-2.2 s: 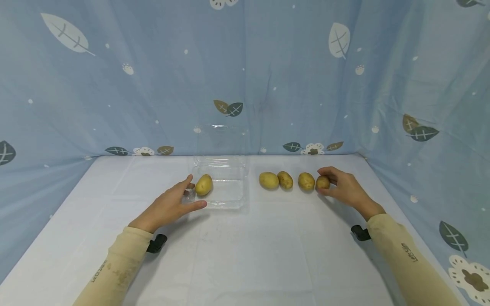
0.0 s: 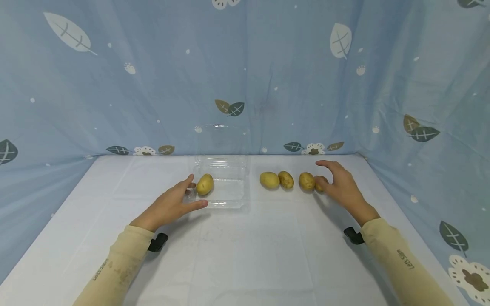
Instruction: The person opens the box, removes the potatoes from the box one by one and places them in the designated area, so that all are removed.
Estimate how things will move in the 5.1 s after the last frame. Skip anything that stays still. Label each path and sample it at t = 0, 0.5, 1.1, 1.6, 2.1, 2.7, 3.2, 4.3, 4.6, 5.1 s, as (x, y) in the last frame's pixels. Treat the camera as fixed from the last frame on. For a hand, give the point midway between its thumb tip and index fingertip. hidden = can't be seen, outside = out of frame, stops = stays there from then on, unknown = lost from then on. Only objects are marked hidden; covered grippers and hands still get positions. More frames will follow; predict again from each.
right hand: (317, 171) (294, 171) (262, 171) (233, 173) (212, 173) (202, 179) (200, 181) (198, 189) stops

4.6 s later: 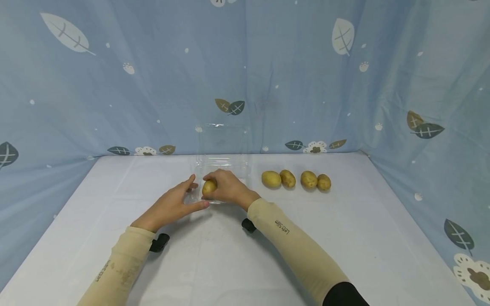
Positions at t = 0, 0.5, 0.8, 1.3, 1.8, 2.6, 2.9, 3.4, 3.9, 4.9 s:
oval yellow potato: (209, 187) (210, 186) (210, 186) (210, 179) (212, 174) (235, 170) (251, 174) (271, 177) (283, 190) (282, 199)
right hand: (200, 190) (200, 189) (201, 188) (199, 179) (201, 175) (224, 173) (241, 176) (264, 180) (275, 194) (275, 201)

